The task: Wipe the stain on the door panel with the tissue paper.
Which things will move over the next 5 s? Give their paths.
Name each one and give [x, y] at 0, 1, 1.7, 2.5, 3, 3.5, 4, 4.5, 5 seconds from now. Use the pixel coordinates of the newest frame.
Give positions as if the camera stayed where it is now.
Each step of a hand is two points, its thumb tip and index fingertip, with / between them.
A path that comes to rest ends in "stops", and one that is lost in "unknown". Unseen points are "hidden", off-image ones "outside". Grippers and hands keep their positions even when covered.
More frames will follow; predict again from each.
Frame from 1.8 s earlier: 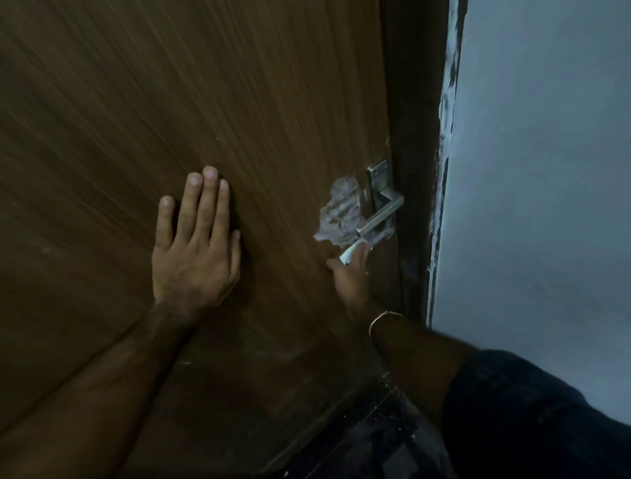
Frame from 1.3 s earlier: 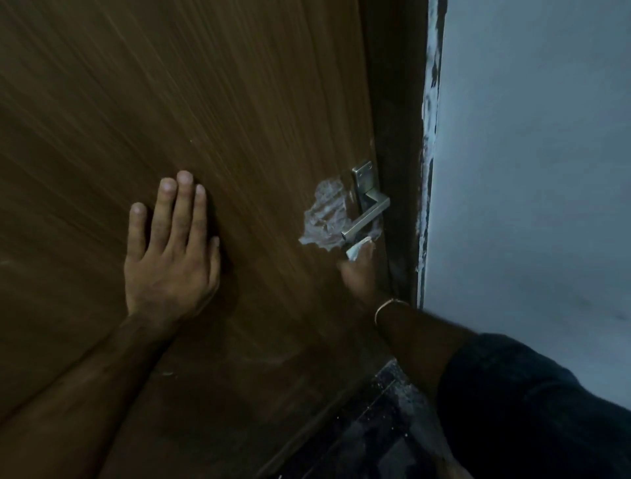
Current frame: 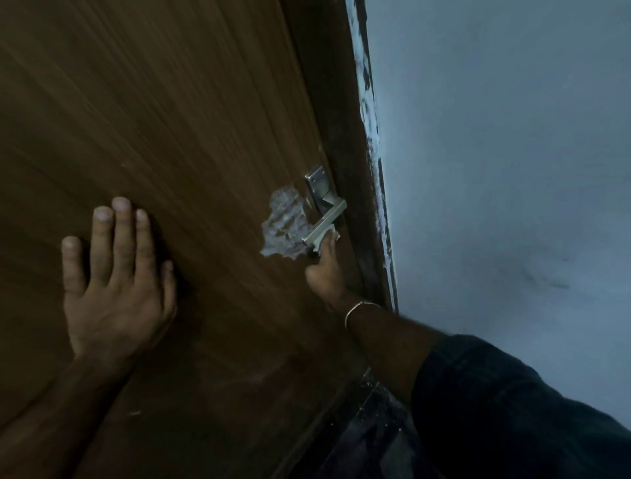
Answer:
white tissue paper: [326, 237] [284, 262] [258, 260] [257, 243] [257, 214] [281, 191] [286, 190] [275, 259] [290, 243]
right hand: [310, 274]/[327, 231] [262, 305]/[290, 250] [243, 306]/[268, 242] [238, 297]/[267, 227] [229, 273]/[266, 203] [240, 238]/[289, 185] [240, 230]/[292, 183] [256, 297]/[285, 239] [280, 288]/[294, 229]

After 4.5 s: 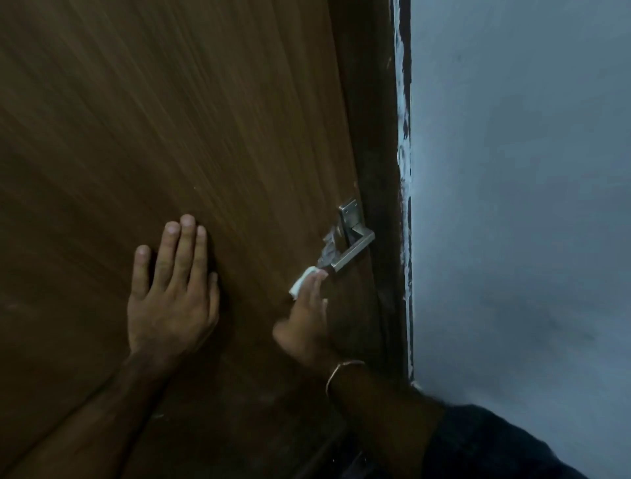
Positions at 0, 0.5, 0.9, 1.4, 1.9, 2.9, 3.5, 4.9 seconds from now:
white tissue paper: [305, 281] [319, 268] [326, 240] [332, 257] [317, 271] [285, 303] [308, 267] hidden
right hand: [283, 316]/[315, 264] [305, 309]/[324, 255] [317, 282]/[338, 230] [329, 288]/[339, 244] [329, 302]/[345, 261] [256, 319]/[291, 292] [285, 305]/[317, 257] [340, 274]/[325, 264]

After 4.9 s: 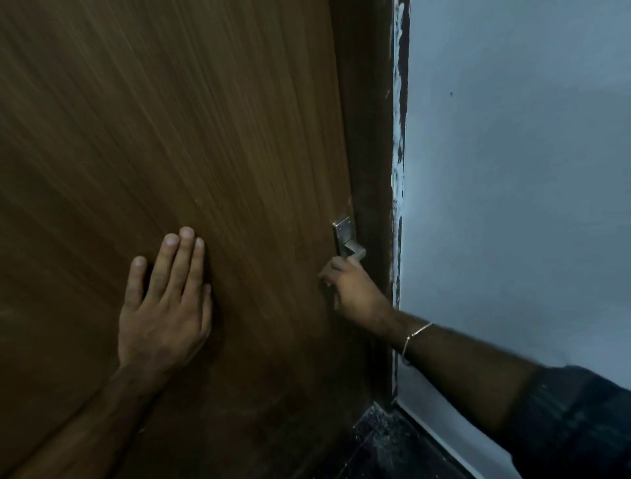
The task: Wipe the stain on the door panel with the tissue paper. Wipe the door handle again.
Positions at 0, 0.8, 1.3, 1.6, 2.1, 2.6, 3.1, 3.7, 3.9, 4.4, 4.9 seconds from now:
white tissue paper: hidden [325, 305] [317, 290] [319, 286] [322, 301] [324, 302] [321, 313] [367, 258] [352, 260] [363, 271] [340, 260]
left hand: [203, 282]/[186, 237] [313, 304]/[312, 288] [302, 274]/[314, 276] [311, 279]/[313, 274] [316, 287]/[318, 281] [290, 268]/[294, 259] [329, 305]/[329, 289] [320, 281]/[322, 275] [326, 284]/[320, 268] [327, 284]/[329, 263] [326, 294]/[327, 258]
right hand: [332, 288]/[317, 278] [336, 300]/[325, 291] [312, 312]/[313, 290] [323, 285]/[312, 286] [327, 271]/[321, 286] [323, 281]/[319, 279] [316, 308]/[323, 278] [370, 263]/[369, 262] [357, 263]/[348, 248] [356, 277]/[355, 270] [339, 254]/[344, 254]

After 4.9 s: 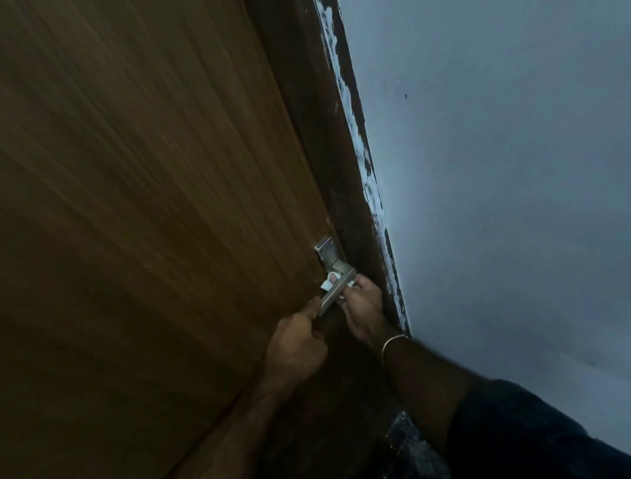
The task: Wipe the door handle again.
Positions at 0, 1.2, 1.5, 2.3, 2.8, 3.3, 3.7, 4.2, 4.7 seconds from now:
white tissue paper: [330, 283] [322, 243] [323, 269] [332, 228] [329, 200] [362, 302] [334, 279] [267, 224] [263, 273]
left hand: [318, 327]/[314, 286] [316, 331]/[314, 293] [319, 326]/[316, 295] [321, 336]/[315, 290] [321, 338]/[314, 295] [320, 337]/[314, 293] [319, 340]/[313, 292] [277, 351]/[291, 328] [240, 364]/[247, 327]
right hand: [328, 277]/[333, 276] [334, 251]/[324, 236] [330, 276]/[319, 267] [356, 255]/[343, 240] [360, 236]/[341, 209] [391, 320]/[367, 308] [383, 306]/[372, 302] [265, 225]/[263, 214] [263, 274]/[255, 267]

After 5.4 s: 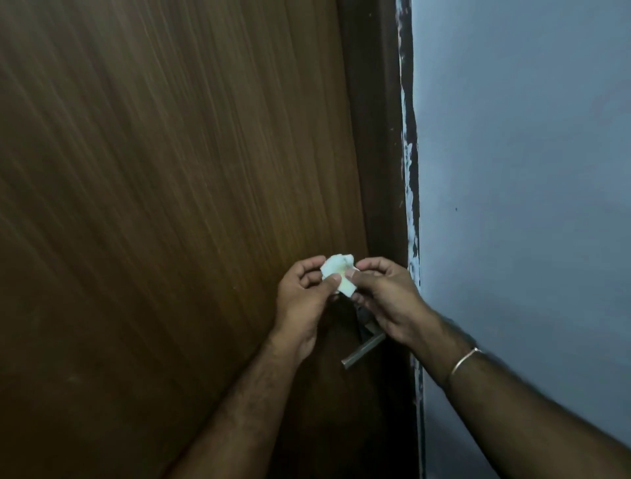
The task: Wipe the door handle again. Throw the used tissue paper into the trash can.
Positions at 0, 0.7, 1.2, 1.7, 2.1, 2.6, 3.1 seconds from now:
white tissue paper: [340, 273] [325, 281] [379, 323] outside outside outside outside
left hand: [338, 275]/[327, 259] [316, 276]/[318, 263] [361, 309]/[363, 301] outside outside outside outside
right hand: [347, 273]/[349, 265] [329, 291]/[333, 268] [387, 327]/[388, 312] outside outside outside outside

